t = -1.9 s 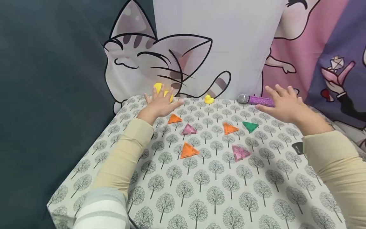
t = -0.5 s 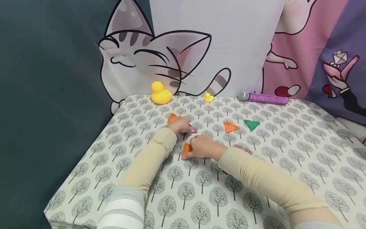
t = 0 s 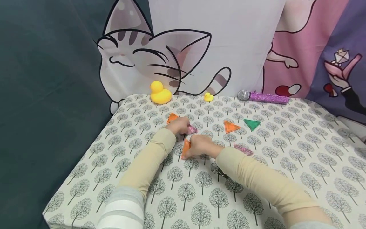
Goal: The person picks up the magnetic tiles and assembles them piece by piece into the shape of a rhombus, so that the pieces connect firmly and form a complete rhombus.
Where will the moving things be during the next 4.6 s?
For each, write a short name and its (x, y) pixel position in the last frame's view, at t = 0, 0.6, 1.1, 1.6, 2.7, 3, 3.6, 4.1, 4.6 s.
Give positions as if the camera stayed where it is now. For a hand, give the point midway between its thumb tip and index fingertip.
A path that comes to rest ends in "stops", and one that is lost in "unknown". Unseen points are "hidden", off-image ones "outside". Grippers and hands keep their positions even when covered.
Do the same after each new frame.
orange triangular magnetic tile: (186, 149) (202, 123) (194, 124) (193, 123) (195, 123) (194, 123) stops
orange triangular magnetic tile: (172, 118) (172, 118) (172, 118) (172, 118) (179, 119) (179, 119) (176, 121) (183, 125) (185, 125)
left hand: (186, 132) (188, 132) (186, 133) (187, 132) (176, 120) (177, 119) (171, 119) (180, 123) (186, 125)
right hand: (187, 156) (204, 124) (197, 123) (197, 125) (196, 127) (196, 127) (197, 126) (196, 127) (193, 128)

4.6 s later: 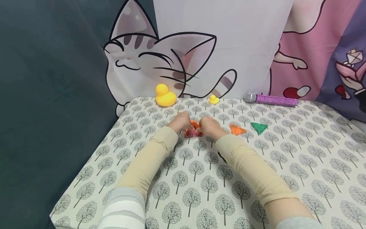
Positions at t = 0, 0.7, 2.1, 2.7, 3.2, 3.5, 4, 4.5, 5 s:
orange triangular magnetic tile: (237, 130) (237, 130) (246, 131) (261, 153) (254, 158) stops
pink triangular magnetic tile: hidden (246, 159) (250, 156) (246, 155) stops
green triangular magnetic tile: (259, 128) (259, 128) (259, 128) (259, 128) (259, 128) (259, 128) (257, 126) (262, 140) (254, 146)
left hand: (191, 128) (191, 124) (248, 160) (244, 157) (245, 156) (250, 164) stops
right hand: (198, 131) (221, 122) (247, 133) (264, 154) (258, 161) (261, 154) (262, 133) (263, 137) (256, 147)

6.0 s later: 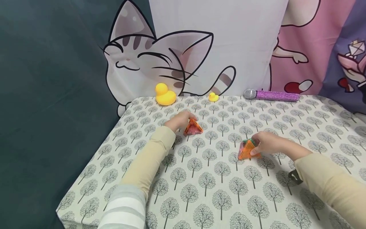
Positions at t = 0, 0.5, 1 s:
orange triangular magnetic tile: (189, 126) (197, 136) (204, 137)
pink triangular magnetic tile: (193, 130) (202, 134) hidden
orange triangular magnetic tile: (248, 151) (234, 141) (221, 138)
pink triangular magnetic tile: (241, 149) (228, 139) (215, 136)
green triangular magnetic tile: (249, 141) (233, 133) (218, 130)
left hand: (190, 122) (197, 132) (204, 133)
right hand: (252, 152) (237, 141) (224, 136)

